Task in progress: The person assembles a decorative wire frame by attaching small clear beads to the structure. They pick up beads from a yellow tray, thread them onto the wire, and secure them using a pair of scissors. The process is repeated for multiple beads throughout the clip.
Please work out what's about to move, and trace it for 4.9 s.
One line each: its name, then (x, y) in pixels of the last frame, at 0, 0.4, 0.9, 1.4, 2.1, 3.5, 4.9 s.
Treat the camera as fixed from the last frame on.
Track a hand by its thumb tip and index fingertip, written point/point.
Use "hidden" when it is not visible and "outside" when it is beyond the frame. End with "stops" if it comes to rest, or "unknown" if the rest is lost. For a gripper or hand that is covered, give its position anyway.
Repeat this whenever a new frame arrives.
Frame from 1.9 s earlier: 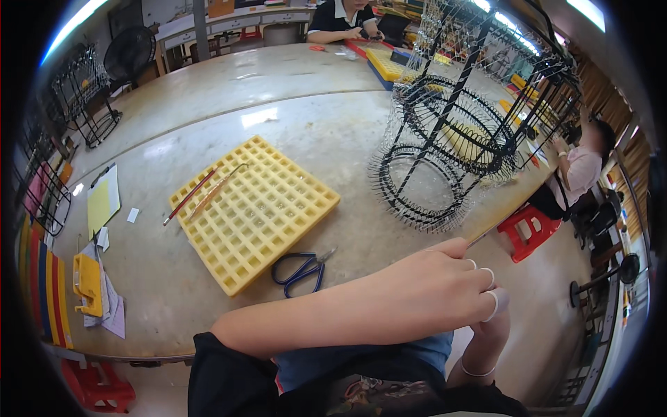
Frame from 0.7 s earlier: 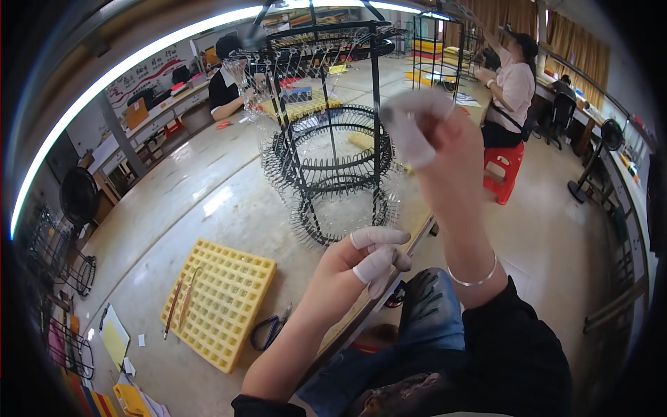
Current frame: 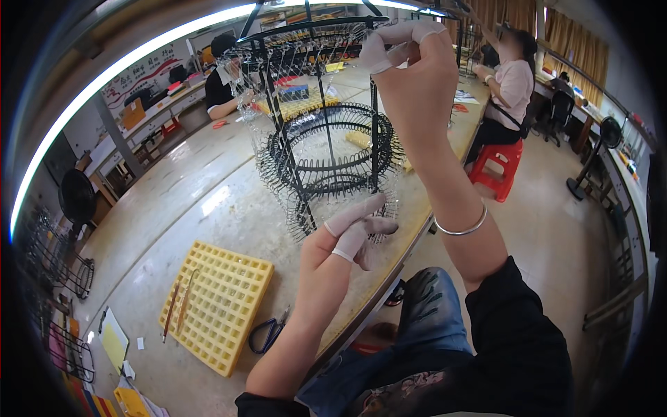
left hand: (358, 226)/(372, 198) (317, 209)/(317, 203) (310, 194)/(310, 186) (332, 205)/(336, 196) (365, 235)/(353, 226) (388, 265)/(383, 254) (384, 250)/(384, 225)
right hand: (367, 44)/(382, 46) (367, 88)/(367, 89) (346, 174)/(333, 159) (382, 184)/(376, 163) (377, 227)/(375, 221) (401, 234)/(380, 245) (402, 237)/(390, 237)

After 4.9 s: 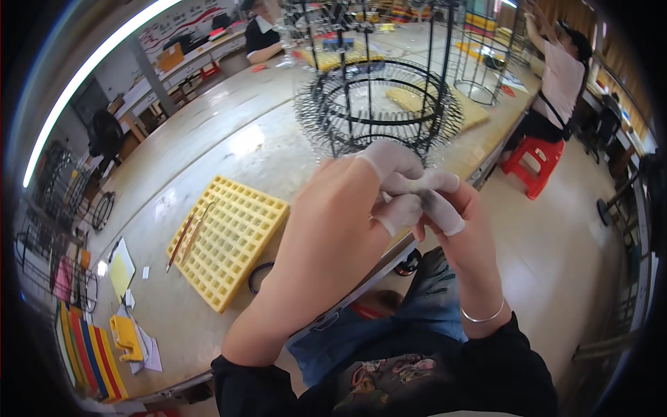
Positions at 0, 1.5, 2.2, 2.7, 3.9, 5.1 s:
left hand: (400, 200)/(405, 171) (399, 227)/(411, 202) (401, 200)/(402, 193) (392, 202)/(397, 185) (405, 209)/(400, 193) (386, 205)/(392, 187)
right hand: (423, 192)/(411, 190) (446, 188)/(425, 189) (432, 191)/(414, 190) (426, 191)/(406, 192) (424, 206)/(421, 206) (419, 195)/(416, 190)

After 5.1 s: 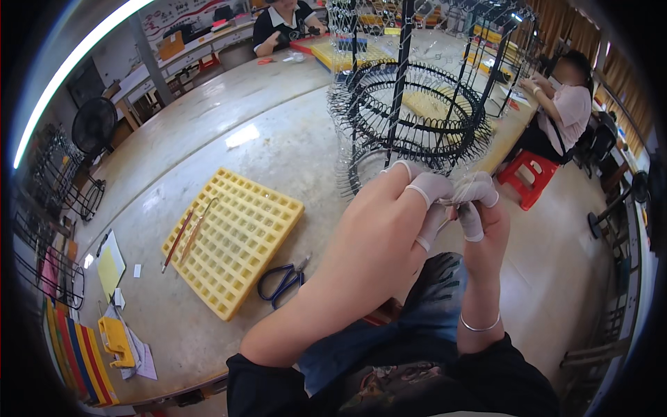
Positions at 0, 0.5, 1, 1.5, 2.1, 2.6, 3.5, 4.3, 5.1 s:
left hand: (438, 213)/(446, 196) (440, 218)/(451, 200) (439, 215)/(454, 200) (435, 210)/(450, 200) (428, 194)/(440, 182) (408, 185)/(417, 176) (420, 193)/(428, 186) (428, 208)/(424, 197) (426, 205)/(426, 197)
right hand: (457, 204)/(456, 199) (462, 211)/(463, 200) (464, 216)/(467, 202) (457, 210)/(460, 196) (445, 202)/(445, 189) (435, 193)/(432, 180) (441, 192)/(433, 183) (445, 192)/(445, 189) (445, 199)/(443, 192)

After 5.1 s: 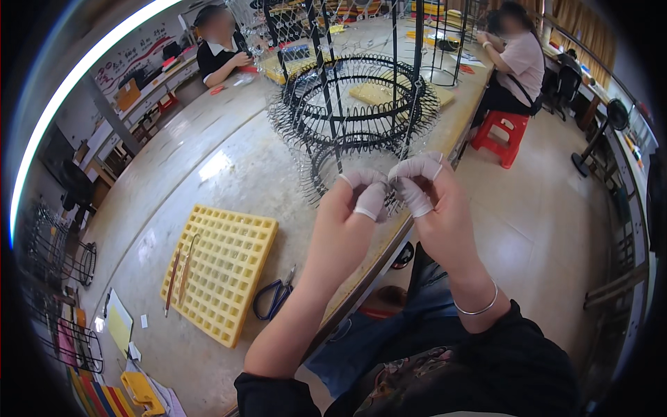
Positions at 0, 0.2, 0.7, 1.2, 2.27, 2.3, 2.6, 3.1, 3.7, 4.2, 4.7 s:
left hand: (382, 193)/(381, 184) (383, 194)/(383, 175) (383, 189)/(378, 182) (383, 196)/(377, 174) (374, 189)/(376, 180) (374, 190)/(378, 180) (370, 188)/(376, 180) (368, 185)/(363, 180) (364, 178)/(361, 171) (344, 175)/(339, 162) (332, 177)/(337, 165)
right hand: (400, 181)/(397, 175) (401, 177)/(400, 172) (401, 180)/(400, 176) (403, 179)/(402, 173) (397, 178)/(397, 172) (397, 178)/(397, 172) (395, 177)/(395, 173) (388, 178)/(388, 172) (379, 175)/(381, 171) (365, 172)/(369, 167) (389, 146)/(390, 137)

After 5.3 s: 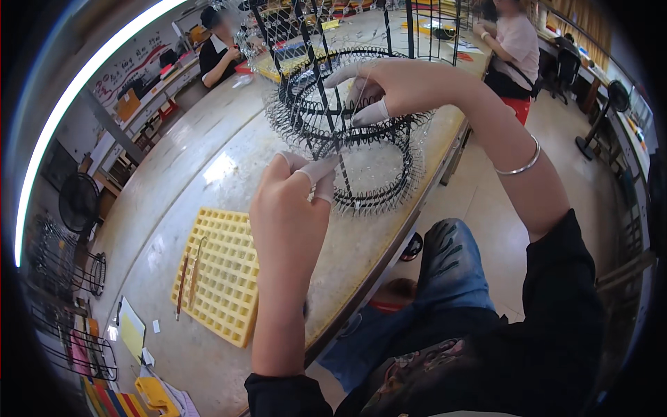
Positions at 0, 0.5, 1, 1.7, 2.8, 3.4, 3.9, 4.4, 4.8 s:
blue-handled scissors: (306, 309) hidden hidden hidden (287, 293) (351, 226) (356, 210) (355, 205) (317, 245)
right hand: (361, 124)/(333, 88) (356, 126)/(325, 101) (355, 126)/(328, 104) (427, 150)/(420, 133) (354, 264)/(341, 261) (362, 250)/(345, 236) (359, 269)/(346, 249) (361, 273)/(348, 257) (360, 263)/(354, 269)

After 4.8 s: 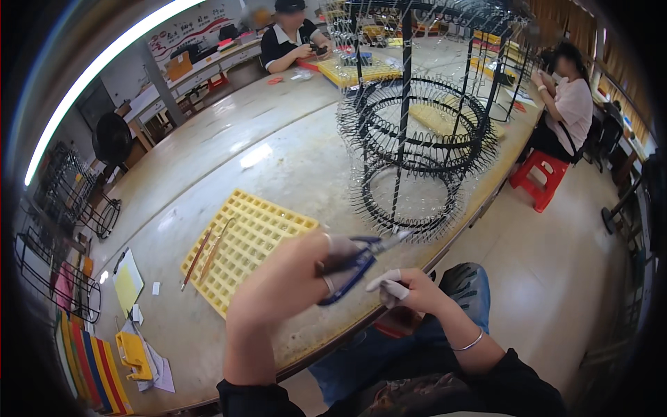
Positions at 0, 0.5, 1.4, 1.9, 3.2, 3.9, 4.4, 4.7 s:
blue-handled scissors: (356, 261) (345, 292) (342, 280) stops
left hand: (356, 268)/(350, 259) (357, 270)/(357, 268) (242, 178)/(257, 165) (262, 217)/(266, 214) (268, 253)/(267, 253) (253, 241)/(252, 240) (270, 251)/(269, 252) (260, 241)/(261, 237)
right hand: (383, 286)/(376, 289) (405, 299)/(392, 307) (388, 315)/(379, 313) (399, 348)/(388, 338) (405, 325)/(396, 311) (406, 325)/(397, 311) (408, 325)/(399, 312) (403, 328)/(395, 316)

